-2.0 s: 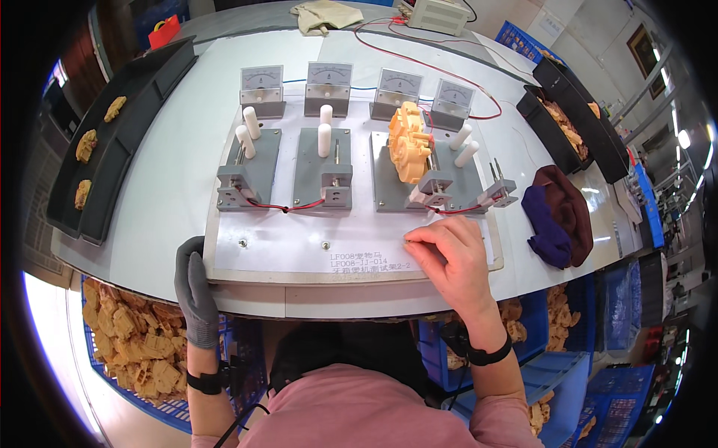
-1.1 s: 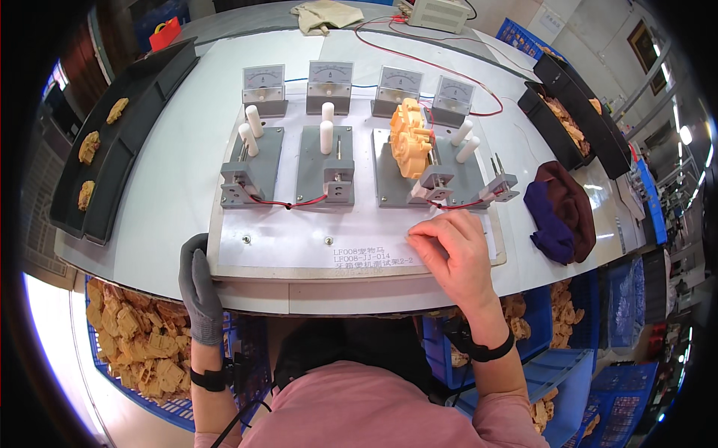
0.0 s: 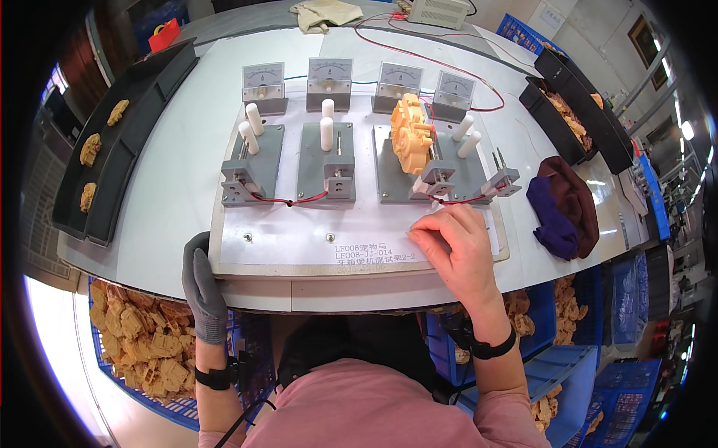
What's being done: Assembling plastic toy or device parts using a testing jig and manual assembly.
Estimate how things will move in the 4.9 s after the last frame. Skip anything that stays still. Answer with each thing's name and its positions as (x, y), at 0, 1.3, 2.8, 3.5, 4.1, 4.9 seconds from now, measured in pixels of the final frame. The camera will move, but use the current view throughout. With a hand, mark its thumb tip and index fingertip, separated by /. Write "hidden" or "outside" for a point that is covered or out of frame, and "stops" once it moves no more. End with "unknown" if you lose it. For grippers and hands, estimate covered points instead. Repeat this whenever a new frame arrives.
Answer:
left hand: (196, 251)/(212, 237) (194, 249)/(211, 236) (214, 253)/(220, 235) (222, 254)/(212, 218) (224, 274)/(208, 232) (227, 273)/(209, 232)
right hand: (413, 235)/(423, 231) (412, 232)/(422, 226) (430, 234)/(434, 223) (417, 236)/(423, 225) (422, 249)/(428, 234) (423, 248)/(429, 238)

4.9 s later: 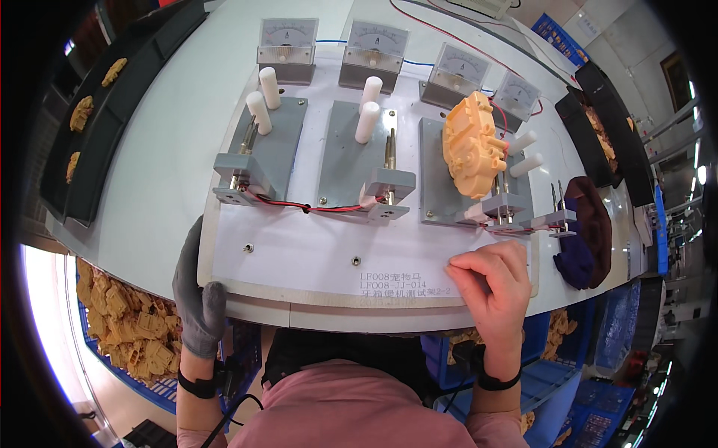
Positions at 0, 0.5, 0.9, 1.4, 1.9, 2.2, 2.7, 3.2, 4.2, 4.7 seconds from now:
left hand: (216, 282)/(198, 221) (216, 278)/(200, 218) (213, 274)/(201, 215) (209, 267)/(200, 212) (211, 265)/(200, 210) (211, 263)/(200, 210) (197, 251)/(167, 159) (449, 154)/(463, 146) (137, 289)/(122, 281) (133, 298)/(117, 283)
right hand: (449, 270)/(459, 262) (448, 268)/(460, 259) (446, 267)/(459, 259) (443, 265)/(457, 258) (443, 262)/(456, 257) (444, 257)/(455, 254) (460, 247)/(481, 228) (451, 241)/(471, 214) (571, 322)/(583, 308) (612, 352)/(615, 345)

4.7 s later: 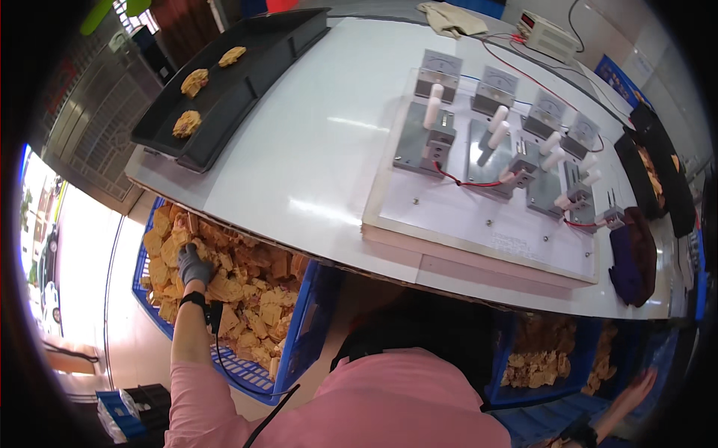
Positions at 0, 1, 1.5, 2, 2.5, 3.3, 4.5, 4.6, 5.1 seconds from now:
yellow plastic gearbox: hidden (395, 251) (308, 188) (294, 181) (301, 178) (348, 98) (438, 100) stops
left hand: (209, 260)/(196, 242) (377, 281)/(353, 203) (271, 183)/(311, 166) (266, 141)/(313, 159) (273, 137)/(315, 150) (335, 70)/(358, 95) (191, 243)/(199, 240) (209, 264)/(210, 258) (249, 241)/(244, 228)
right hand: (648, 381)/(652, 377) (431, 278)/(436, 225) (444, 205)/(458, 171) (422, 203)/(425, 189) (439, 182)/(453, 147) (416, 202)/(430, 158) (432, 198)/(437, 187) (440, 193)/(444, 187) (427, 200)/(430, 199)

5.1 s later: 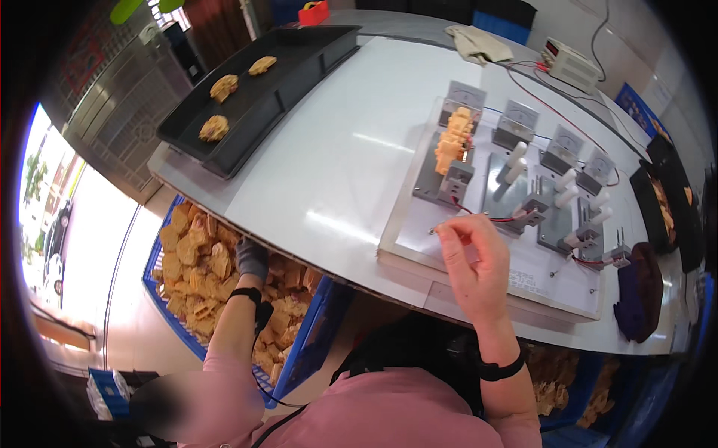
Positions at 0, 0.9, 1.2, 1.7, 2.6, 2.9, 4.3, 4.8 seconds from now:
yellow plastic gearbox: hidden (409, 213) (449, 172) (454, 132) (523, 124) (528, 150) (527, 164) (527, 164)
left hand: (265, 245)/(262, 233) (376, 266)/(384, 192) (426, 158)/(443, 155) (419, 103)/(448, 128) (540, 143)/(520, 97) (516, 173)/(530, 130) (259, 280)/(251, 262) (271, 277)/(254, 257)
right hand: (446, 229)/(448, 228) (534, 232)/(544, 219) (528, 224)/(534, 208) (522, 229)/(533, 203) (512, 237)/(523, 217) (510, 240)/(522, 218) (550, 240)/(543, 238) (544, 242)/(539, 241)

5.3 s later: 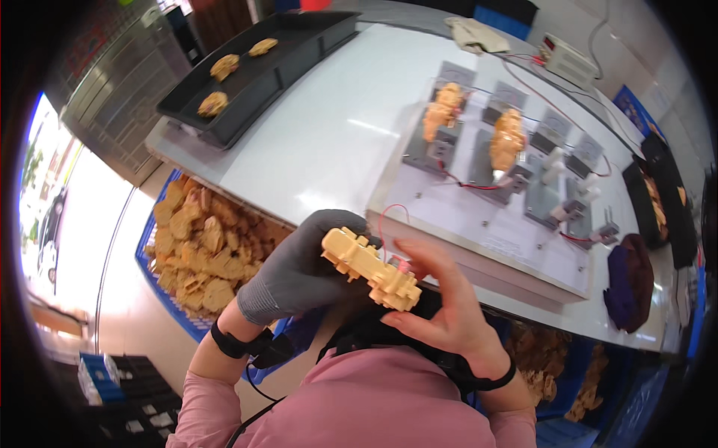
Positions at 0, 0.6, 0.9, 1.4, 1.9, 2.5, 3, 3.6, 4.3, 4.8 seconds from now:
yellow plastic gearbox: (371, 269) (512, 228) (508, 234) (491, 269) (490, 281) (502, 267) (467, 154) (567, 136) (563, 161) (557, 171)
left hand: (359, 287)/(357, 219) (501, 287)/(498, 196) (495, 280)/(507, 210) (469, 276)/(495, 256) (461, 270)/(474, 254) (469, 271)/(473, 217) (457, 123)/(450, 102) (582, 150)/(567, 120) (564, 171)/(567, 140) (523, 196)/(548, 155)
right hand: (390, 314)/(415, 242) (490, 260)/(534, 231) (486, 270)/(528, 238) (481, 300)/(511, 260) (480, 306)/(504, 259) (482, 287)/(528, 249) (540, 236)/(572, 214) (551, 222)/(557, 219) (550, 226)/(559, 221) (562, 223)/(573, 216)

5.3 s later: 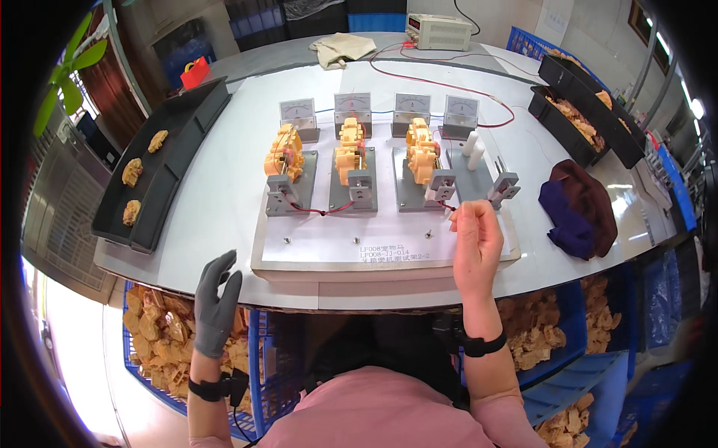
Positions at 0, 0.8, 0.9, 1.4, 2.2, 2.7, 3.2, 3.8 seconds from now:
purple cloth: (565, 221) (565, 225) (576, 227) (589, 227) (585, 206) (535, 226) (550, 223) (524, 232)
left hand: (237, 275)/(234, 254) (236, 253)/(247, 233) (232, 253)/(243, 233) (226, 252)/(237, 232) (227, 254)/(237, 234) (223, 253)/(234, 234) (227, 253)/(238, 235) (258, 252)/(255, 233)
right hand: (463, 208)/(457, 219) (582, 228)/(578, 221) (595, 218)/(591, 218) (604, 220)/(600, 211) (596, 198)/(594, 189) (551, 212)/(555, 190) (563, 213)/(562, 211) (436, 238)/(439, 229)

